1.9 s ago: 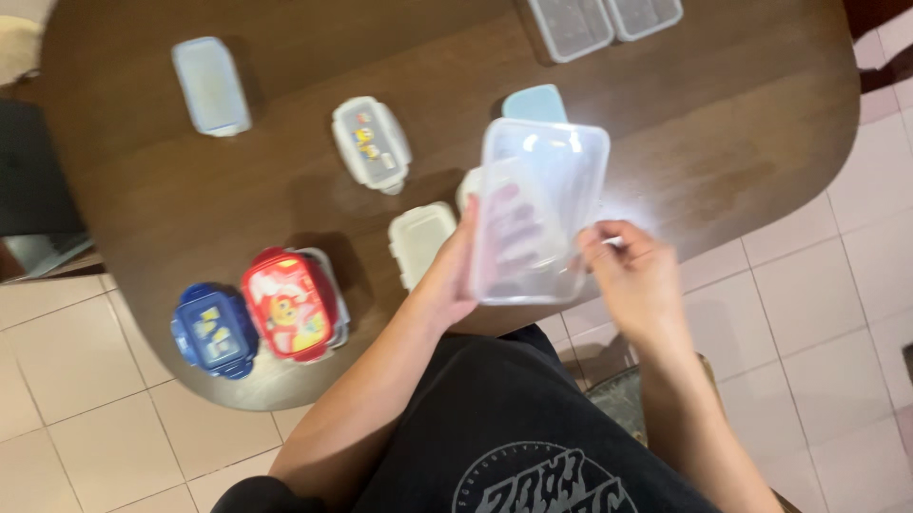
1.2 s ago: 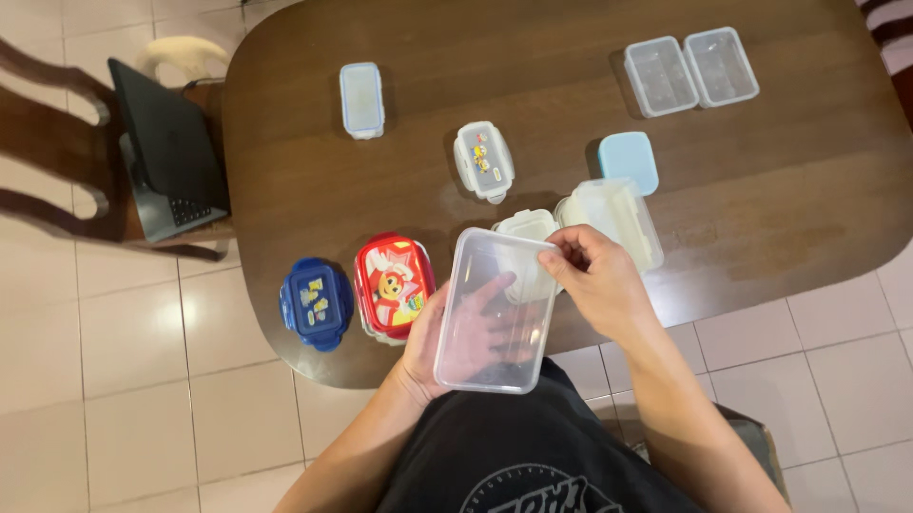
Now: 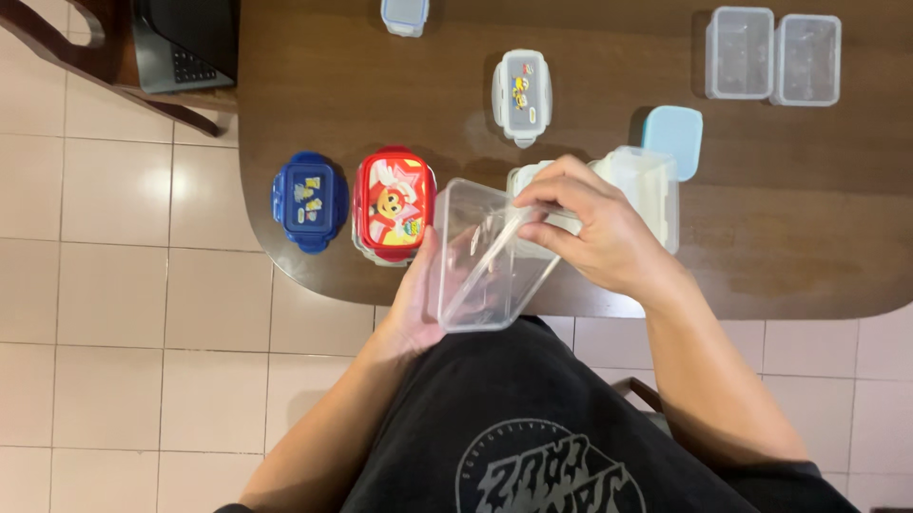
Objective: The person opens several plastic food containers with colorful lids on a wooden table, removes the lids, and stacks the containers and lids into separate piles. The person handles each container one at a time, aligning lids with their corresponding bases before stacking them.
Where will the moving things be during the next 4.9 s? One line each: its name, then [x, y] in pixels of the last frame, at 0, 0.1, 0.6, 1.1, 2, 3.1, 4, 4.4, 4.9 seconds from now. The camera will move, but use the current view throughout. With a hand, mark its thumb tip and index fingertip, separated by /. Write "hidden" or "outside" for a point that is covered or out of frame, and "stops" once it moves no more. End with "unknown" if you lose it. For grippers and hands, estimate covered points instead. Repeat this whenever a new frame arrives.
clear plastic container base: [478, 259] [458, 248] [314, 246] [325, 274] [620, 224] [657, 213] stops
clear plastic lid: [502, 268] [507, 274] [438, 223] [380, 214] [397, 211] stops
narrow clear clip container base: [522, 100] [522, 100] [522, 100] [522, 100] [522, 100] [522, 100] [532, 99] [565, 144] [546, 216]
white minion-print lid: [522, 97] [522, 97] [522, 97] [522, 97] [522, 97] [522, 97] [532, 95] [567, 136] [556, 206]
left hand: [424, 233]/[482, 232] [409, 224]/[465, 219] [246, 244]/[316, 223] [254, 266]/[327, 248] [572, 223]/[569, 199] [578, 158]/[566, 145] [520, 106]/[506, 104] [506, 140]/[553, 130] [530, 222]/[565, 212]
right hand: [522, 236]/[522, 206] [524, 239]/[522, 214] [430, 168]/[433, 156] [357, 164]/[357, 155] [656, 230]/[665, 214] [659, 156]/[666, 137] [545, 95]/[564, 88] [589, 140]/[607, 123] [585, 286]/[577, 240]

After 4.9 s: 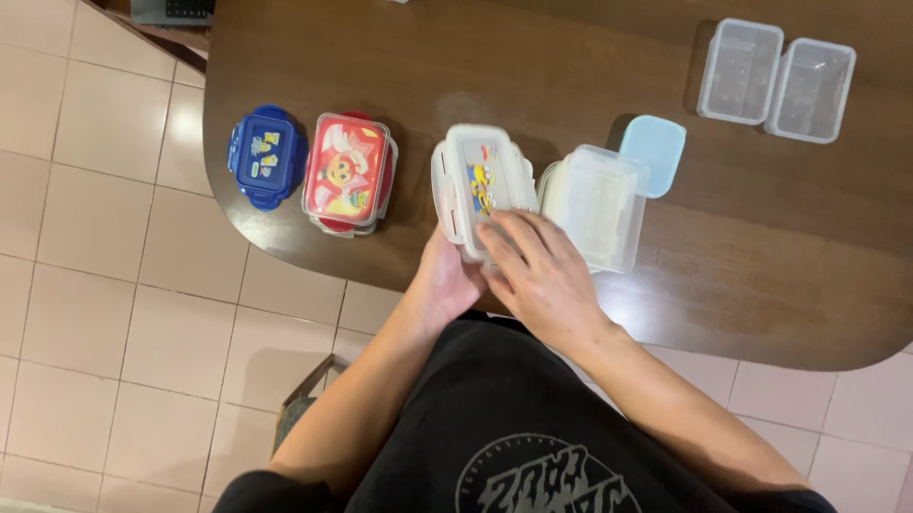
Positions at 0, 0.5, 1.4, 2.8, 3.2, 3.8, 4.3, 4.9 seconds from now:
narrow clear clip container base: [479, 200] [409, 221] [251, 214] [495, 223] [489, 224] [500, 192] stops
white minion-print lid: [482, 190] [466, 168] [346, 173] stops
teal divided container base: [649, 157] [649, 157] [649, 157] [649, 157] [649, 157] [649, 157] [649, 157] [672, 171]
pale blue translucent lid: [652, 154] [652, 154] [652, 154] [652, 154] [652, 154] [652, 154] [652, 154] [676, 168]
left hand: [458, 203]/[500, 198] [357, 212]/[405, 199] [179, 201]/[252, 191] [480, 228]/[465, 210] [458, 206]/[447, 193] [464, 156]/[467, 145] [700, 137]/[690, 126] [662, 172]/[629, 174]
right hand: [492, 277]/[485, 227] [509, 201]/[511, 185] [322, 233]/[309, 208] [512, 232]/[520, 218] [499, 220]/[511, 206] [543, 154]/[552, 146] [732, 176]/[732, 175] [688, 192]/[696, 189]

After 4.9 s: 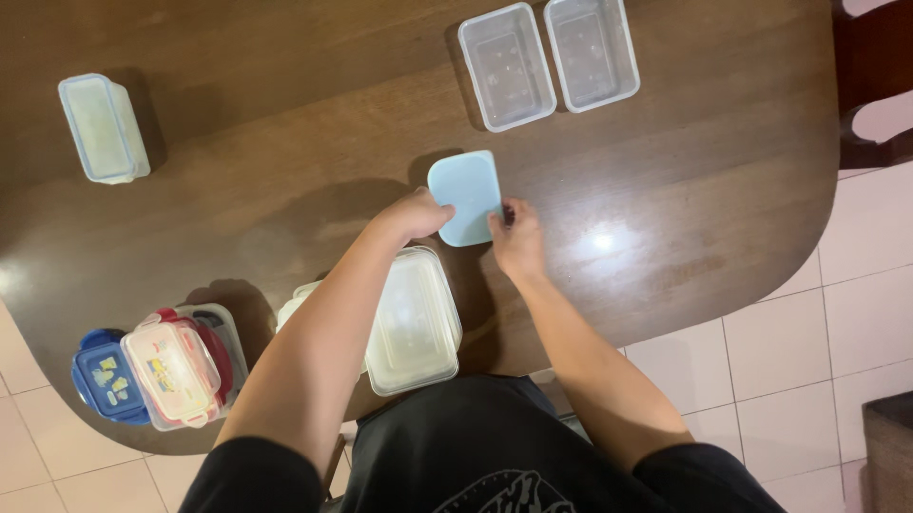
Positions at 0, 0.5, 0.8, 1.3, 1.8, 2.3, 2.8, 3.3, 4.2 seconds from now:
teal divided container base: [465, 201] [382, 306] [211, 447] outside outside outside [130, 475] outside outside
pale blue translucent lid: [465, 198] [389, 294] [229, 428] [136, 511] outside outside outside [90, 431] [146, 365]
left hand: [453, 209]/[433, 216] [312, 307]/[331, 299] [153, 423]/[217, 398] [61, 495]/[135, 474] [70, 497]/[144, 472] [120, 487]/[187, 468] [85, 464]/[157, 433] outside/[51, 467] outside
right hand: [493, 212]/[504, 201] [441, 334]/[453, 306] [267, 466]/[287, 437] [108, 511]/[159, 471] outside/[152, 486] outside/[110, 488] outside [112, 429]/[114, 421] [166, 394]/[172, 392]

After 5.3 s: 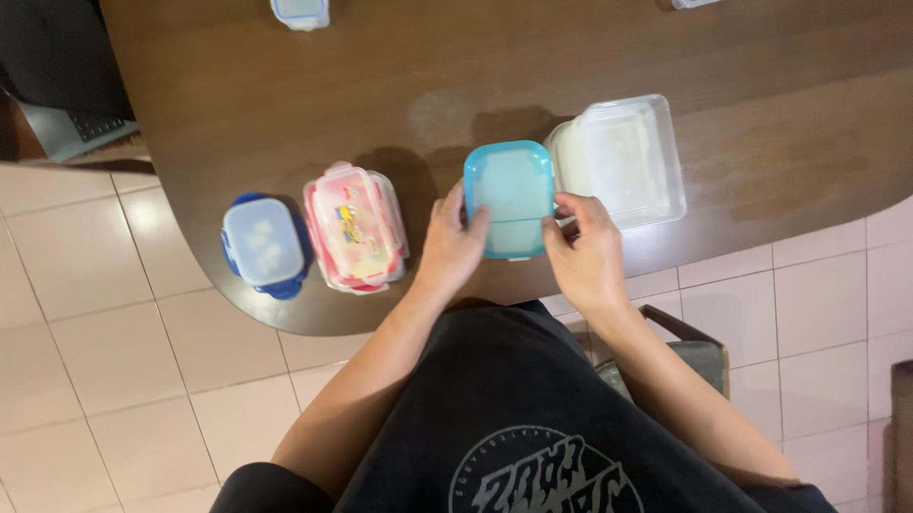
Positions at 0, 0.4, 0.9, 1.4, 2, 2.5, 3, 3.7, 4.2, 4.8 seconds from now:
teal divided container base: [509, 200] [486, 196] [512, 193] [518, 193] [514, 193] [520, 193] [516, 190] [524, 178] stops
left hand: [484, 208]/[468, 180] [448, 209]/[437, 184] [477, 197]/[466, 189] [484, 201]/[468, 194] [474, 201]/[458, 192] [485, 223]/[459, 189] [495, 226]/[468, 190] [556, 166]/[550, 134] [789, 32]/[776, 17] [730, 24]/[715, 20]
right hand: [546, 221]/[556, 198] [522, 220]/[526, 194] [544, 209]/[550, 192] [546, 205]/[557, 188] [558, 203]/[565, 187] [556, 228]/[572, 199] [546, 218]/[558, 185] [675, 181]/[679, 163] [798, 49]/[786, 51] [700, 22]/[693, 29]

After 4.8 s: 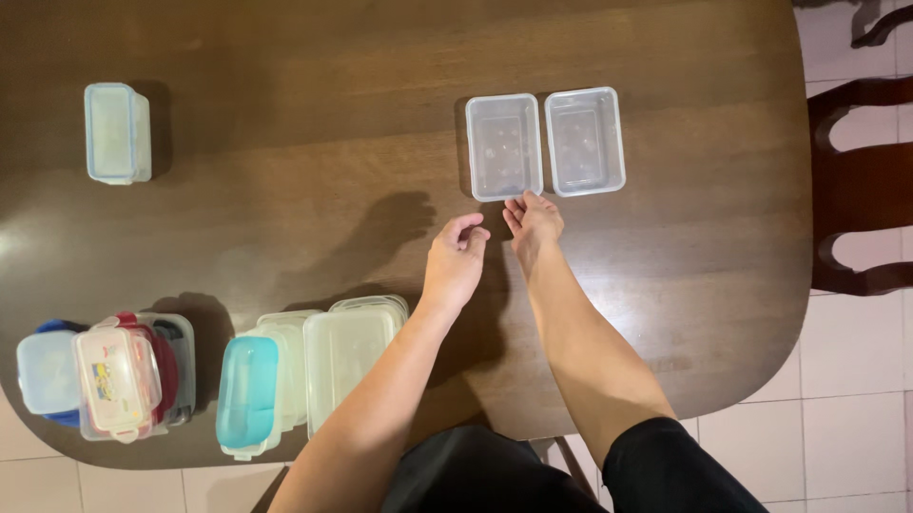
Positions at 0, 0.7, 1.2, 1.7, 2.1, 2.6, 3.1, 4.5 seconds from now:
clear plastic container base: [504, 148] [476, 267] [147, 412] [20, 441] [82, 404] [106, 456] [67, 439] outside
clear plastic lid: [505, 145] [479, 260] [161, 401] [55, 422] [114, 386] [140, 436] [127, 445] [87, 332]
left hand: [480, 231]/[479, 219] [393, 292]/[432, 288] [9, 462]/[127, 409] outside/[85, 411] outside/[72, 396] outside/[96, 448] outside/[69, 424] outside
right hand: [530, 190]/[526, 194] [512, 349]/[514, 350] outside/[217, 481] outside outside [103, 407]/[127, 384] [87, 438]/[86, 431] [25, 299]/[53, 288]

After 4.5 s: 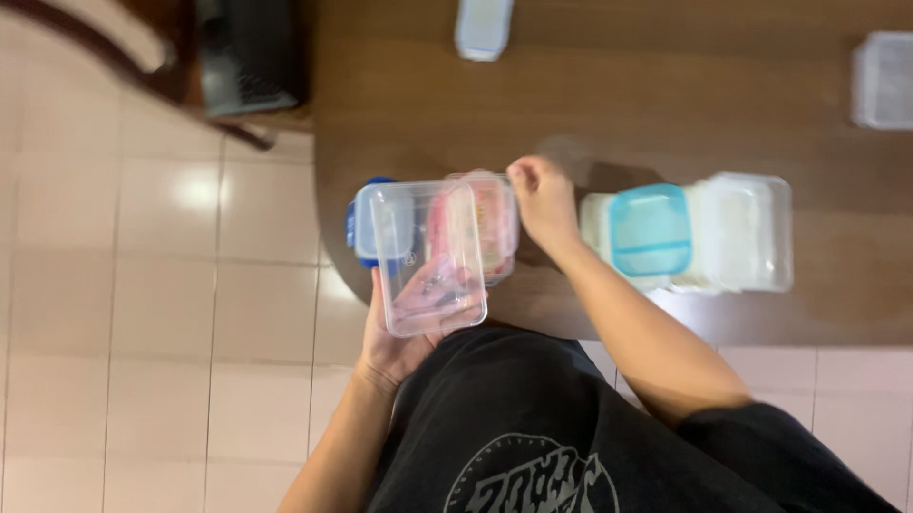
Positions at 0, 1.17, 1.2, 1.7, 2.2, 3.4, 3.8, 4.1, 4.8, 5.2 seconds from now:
clear plastic container base: [428, 256] [747, 242] [749, 242] [765, 241] stops
clear plastic lid: [471, 225] [488, 233] stops
clear plastic container base: [885, 81] [885, 81] [885, 81] [885, 81] [885, 81] outside [886, 222] [743, 251] [647, 254] [587, 240]
clear plastic lid: [887, 78] [887, 78] [887, 78] [887, 78] [887, 78] outside [892, 219] [752, 248] [660, 250] [630, 240]
left hand: [370, 264]/[449, 254] [753, 270]/[757, 236] [754, 271]/[758, 237] [872, 238]/[869, 215] outside outside [846, 230]/[842, 203] [718, 268]/[705, 230] [640, 276]/[633, 239] [560, 256]/[579, 233]
right hand: [511, 171]/[516, 168] [805, 251]/[810, 234] [804, 252]/[808, 235] [897, 251]/[890, 245] outside outside outside [804, 354]/[829, 337] [721, 343]/[724, 316] [670, 317]/[675, 299]

